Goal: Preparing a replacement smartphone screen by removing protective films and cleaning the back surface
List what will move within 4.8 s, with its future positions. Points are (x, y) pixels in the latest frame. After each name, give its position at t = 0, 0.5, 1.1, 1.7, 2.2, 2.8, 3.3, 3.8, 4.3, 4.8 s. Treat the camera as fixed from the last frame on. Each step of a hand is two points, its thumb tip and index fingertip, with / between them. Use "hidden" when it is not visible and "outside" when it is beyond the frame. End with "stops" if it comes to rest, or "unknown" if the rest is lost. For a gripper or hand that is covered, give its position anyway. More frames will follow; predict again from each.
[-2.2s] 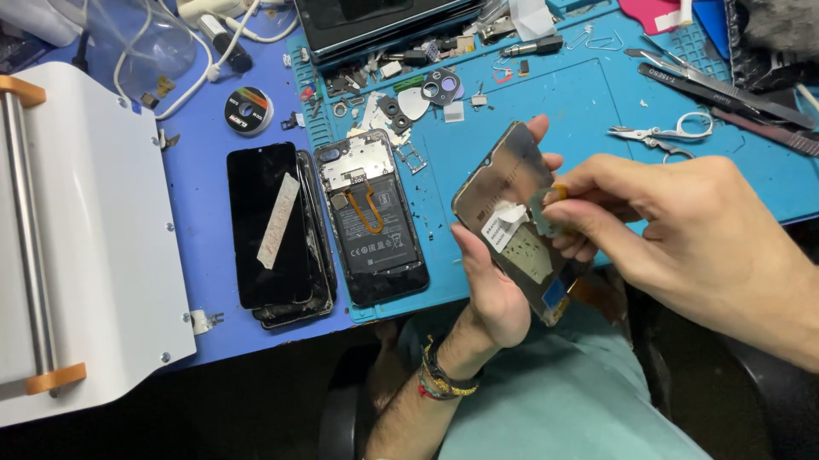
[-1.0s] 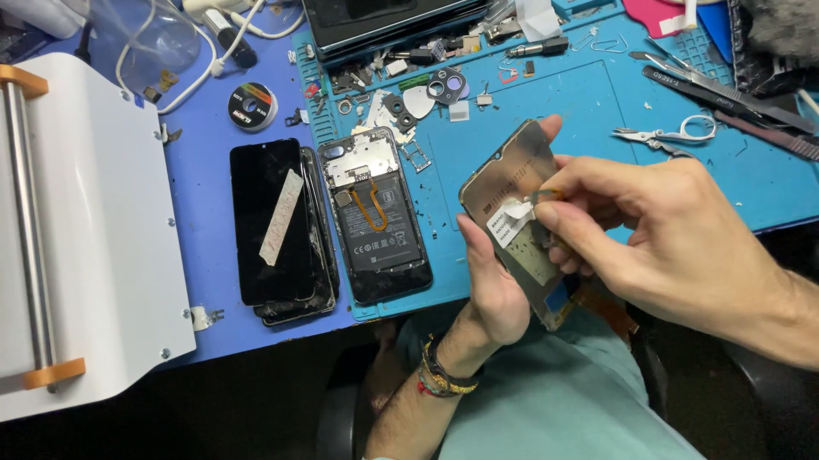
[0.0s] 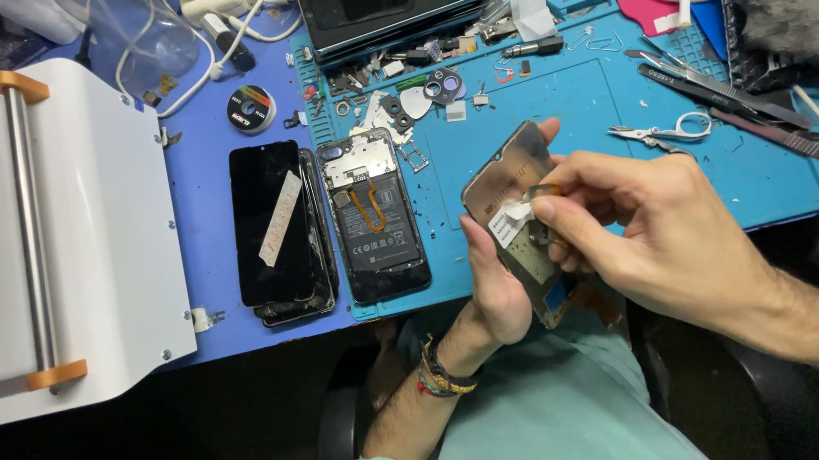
replacement phone screen with orange flex cable: (530, 226) (543, 230) (541, 231) (542, 231) (563, 246) (556, 241) (550, 235) (562, 244) (531, 223) (534, 222)
razor blade with yellow tape: (543, 217) (540, 199) (548, 206) (561, 203) (543, 186) (557, 197) (586, 181) (561, 199) (577, 199) (549, 214)
white paper sticker: (512, 220) (525, 219) (522, 216) (524, 208) (548, 213) (540, 211) (530, 207) (546, 213) (505, 200) (518, 213)
left hand: (459, 219)/(551, 134) (477, 210)/(578, 144) (474, 204)/(580, 146) (478, 193)/(593, 186) (505, 193)/(613, 236) (500, 191)/(610, 208) (484, 183)/(599, 187) (509, 190)/(614, 203) (455, 183)/(554, 122) (469, 214)/(558, 146)
right hand: (540, 207)/(541, 220) (555, 200)/(540, 193) (549, 205)/(554, 200) (565, 192)/(571, 193) (562, 180)/(548, 175) (566, 192)/(564, 188) (583, 170)/(588, 174) (569, 194)/(562, 189) (577, 194)/(581, 204) (542, 207)/(550, 221)

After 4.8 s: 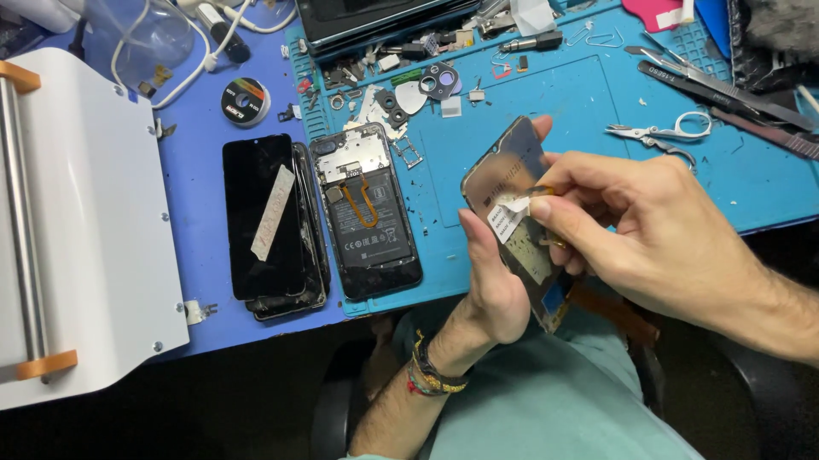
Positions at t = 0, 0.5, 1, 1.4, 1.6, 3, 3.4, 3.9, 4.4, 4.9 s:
replacement phone screen with orange flex cable: (525, 225) (530, 227) (512, 224) (515, 225) (519, 226) (512, 224) (516, 226) (528, 234) (534, 240) (530, 226)
razor blade with yellow tape: (540, 217) (525, 194) (534, 227) (537, 225) (530, 220) (528, 225) (523, 216) (512, 206) (568, 195) (615, 185)
white paper sticker: (509, 216) (507, 217) (498, 223) (505, 226) (503, 225) (500, 226) (496, 225) (501, 222) (507, 217) (490, 200)
left hand: (458, 216)/(552, 147) (454, 203)/(556, 138) (445, 233)/(514, 142) (454, 239)/(525, 140) (454, 229)/(545, 143) (452, 237)/(525, 142) (448, 224)/(543, 140) (454, 206)/(566, 142) (462, 196)/(582, 192) (445, 177)/(553, 133)
right hand: (533, 211)/(541, 224) (544, 179)/(539, 177) (525, 213)/(541, 244) (529, 212)/(539, 238) (526, 208)/(534, 225) (524, 211)/(537, 232) (521, 208)/(526, 210) (544, 200)/(539, 203) (534, 202)/(498, 185) (603, 165)/(631, 178)

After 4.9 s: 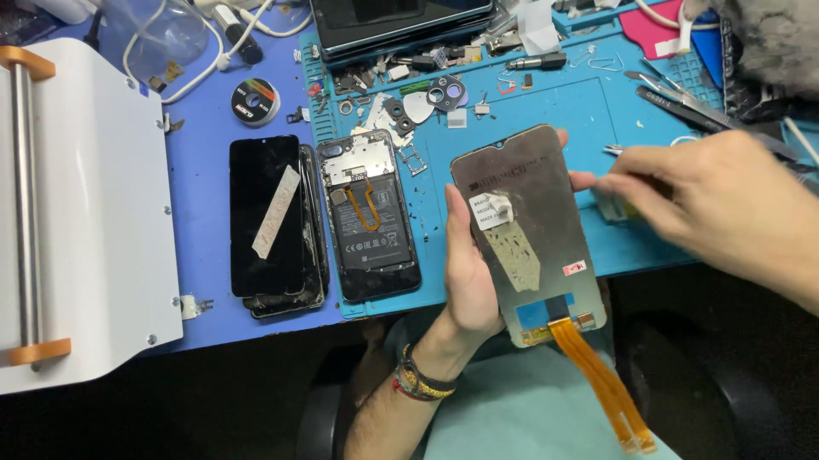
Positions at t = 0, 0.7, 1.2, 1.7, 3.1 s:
replacement phone screen with orange flex cable: (530, 236) (590, 234) (598, 207) (599, 211) (600, 215)
white paper sticker: (493, 210) (561, 191) (582, 162) hidden (489, 158)
left hand: (450, 185)/(555, 149) (540, 154)/(547, 124) (612, 158)/(551, 158) (551, 165)/(571, 185) (486, 153)/(470, 175)
right hand: (601, 182)/(627, 196) (595, 193)/(600, 160) (635, 170)/(623, 153) (634, 173)/(628, 158) (640, 161)/(629, 145)

